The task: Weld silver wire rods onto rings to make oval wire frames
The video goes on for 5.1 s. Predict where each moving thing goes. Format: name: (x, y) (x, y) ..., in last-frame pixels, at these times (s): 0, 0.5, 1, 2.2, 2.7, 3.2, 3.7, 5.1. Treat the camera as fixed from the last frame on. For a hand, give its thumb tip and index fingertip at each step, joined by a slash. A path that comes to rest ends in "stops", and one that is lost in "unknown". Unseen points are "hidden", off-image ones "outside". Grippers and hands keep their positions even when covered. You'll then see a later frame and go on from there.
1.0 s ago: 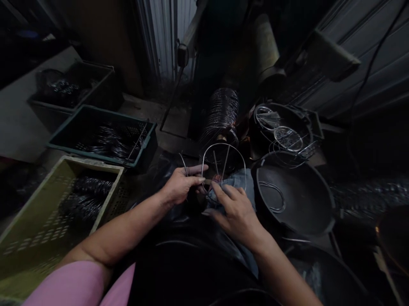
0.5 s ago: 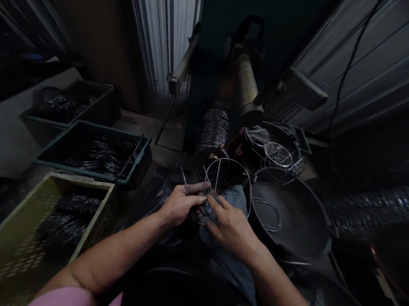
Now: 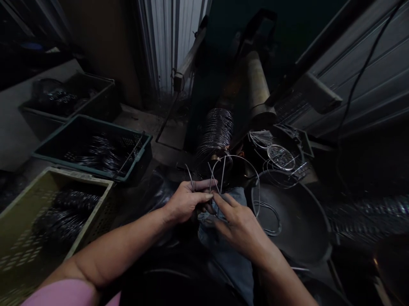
silver wire ring: (235, 187) (238, 182) (219, 187) (211, 179) (212, 178) (215, 166) (212, 201) (236, 185)
silver wire ring: (190, 179) (194, 173) (176, 178) (165, 170) (166, 171) (163, 197) (169, 185) (195, 162)
silver wire rod: (223, 173) (227, 170) (207, 179) (198, 173) (199, 173) (213, 188) (226, 202) (250, 186)
silver wire rod: (213, 177) (217, 172) (229, 191) (225, 173) (226, 173) (211, 187) (198, 199) (224, 181)
left hand: (215, 196)/(217, 182) (218, 188)/(222, 175) (199, 193)/(203, 180) (188, 184)/(192, 172) (189, 182)/(194, 170) (160, 181)/(182, 185) (190, 200)/(193, 189) (215, 176)/(220, 169)
right hand: (216, 215)/(211, 193) (220, 207)/(213, 190) (231, 235)/(219, 202) (223, 208)/(216, 189) (229, 208)/(221, 190) (192, 183)/(193, 185) (225, 186)/(225, 191) (248, 173)/(253, 172)

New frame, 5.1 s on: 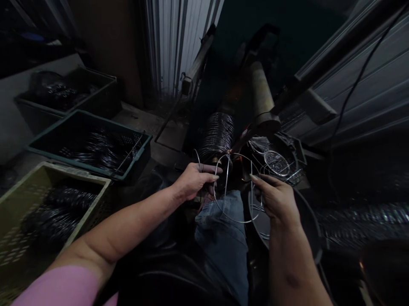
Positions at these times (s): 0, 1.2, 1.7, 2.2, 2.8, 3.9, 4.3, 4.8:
silver wire ring: (199, 163) (193, 257) (210, 249) (218, 254) (216, 257) (220, 245) (221, 219) (219, 211)
bunch of silver wire rods: hidden hidden hidden outside outside outside (276, 293) (189, 230)
left hand: (218, 178)/(223, 171) (200, 235)/(206, 212) (202, 236)/(203, 223) (203, 247)/(207, 229) (199, 251)/(202, 242) (205, 241)/(208, 224) (204, 222)/(204, 204) (199, 217)/(202, 200)
right hand: (250, 176)/(254, 175) (252, 245)/(246, 236) unknown

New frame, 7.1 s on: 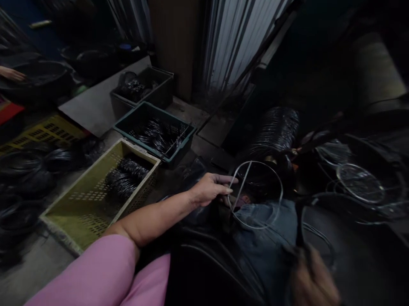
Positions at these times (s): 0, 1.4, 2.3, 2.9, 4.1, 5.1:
silver wire ring: (256, 195) (257, 188) (264, 181) (272, 173) (261, 203) (276, 182)
bunch of silver wire rods: hidden (263, 189) (263, 179) (274, 169) (280, 206) (300, 195)
left hand: (233, 191)/(238, 181) (236, 188)/(238, 175) (242, 179)/(243, 168) (251, 170)/(252, 161) (244, 192)/(247, 181) (258, 161)/(256, 153)
right hand: (298, 254)/(304, 238) (263, 233)/(264, 209) (268, 213)/(263, 195) (280, 206)/(275, 187) (290, 234)/(281, 223) (295, 166)/(297, 169)

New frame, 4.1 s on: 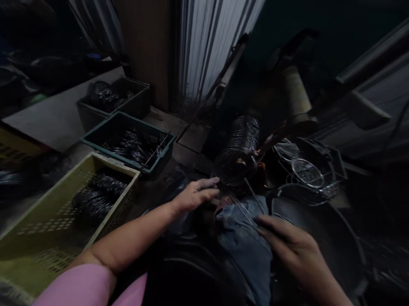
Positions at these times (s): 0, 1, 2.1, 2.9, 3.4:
silver wire ring: (235, 204) (246, 183) (263, 185) hidden hidden
bunch of silver wire rods: (251, 204) (265, 192) (289, 177) (303, 215) hidden
left hand: (220, 196)/(223, 185) (229, 166)/(228, 159) (248, 163)/(252, 159) (210, 200)/(211, 193) (212, 193)/(215, 187)
right hand: (260, 228)/(253, 219) (258, 168)/(260, 170) (285, 176)/(287, 178) (289, 216)/(291, 216) (304, 238)/(308, 242)

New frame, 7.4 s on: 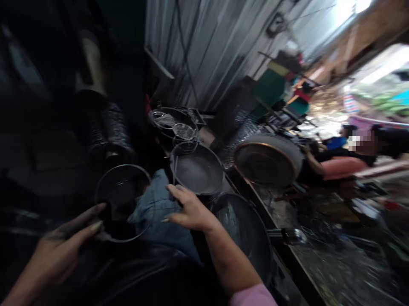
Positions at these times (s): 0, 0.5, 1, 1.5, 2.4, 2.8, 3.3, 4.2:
silver wire ring: hidden (121, 199) (128, 183) (127, 172) (108, 190) (105, 190) (101, 185) (99, 180)
small bunch of wire rings: hidden (24, 232) (38, 211) (40, 197) outside outside outside outside
bunch of silver wire rods: (174, 171) (110, 196) (108, 184) (107, 173) hidden hidden hidden hidden
right hand: (169, 217)/(169, 186) (113, 244)/(104, 222) (120, 223)/(108, 208) (121, 207)/(107, 195) (127, 220)/(116, 201) (125, 217)/(113, 198) (123, 210)/(112, 193) (125, 203)/(112, 189)

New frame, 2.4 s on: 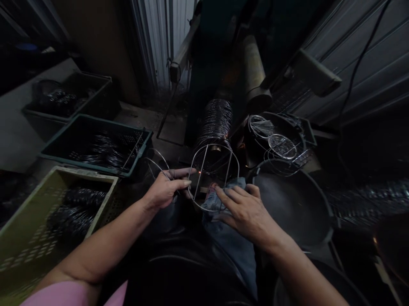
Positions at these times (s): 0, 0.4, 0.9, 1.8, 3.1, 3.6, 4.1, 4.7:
silver wire ring: (214, 177) (211, 175) (209, 169) (211, 166) (210, 190) (215, 170) (216, 172) (236, 170)
small bunch of wire rings: (157, 167) (154, 162) (154, 160) (157, 158) (165, 169) (170, 152) (170, 151) (196, 148)
left hand: (192, 182)/(195, 171) (188, 180)/(191, 169) (187, 175)/(190, 165) (189, 171)/(192, 161) (191, 183)/(194, 174) (196, 163)/(197, 155) (198, 163)/(200, 156) (217, 160)/(220, 153)
right hand: (218, 210)/(215, 189) (216, 205)/(213, 185) (216, 199)/(213, 180) (221, 194)/(216, 177) (224, 173)/(223, 175) (225, 153)/(226, 155) (226, 154)/(230, 158) (246, 155)/(250, 159)

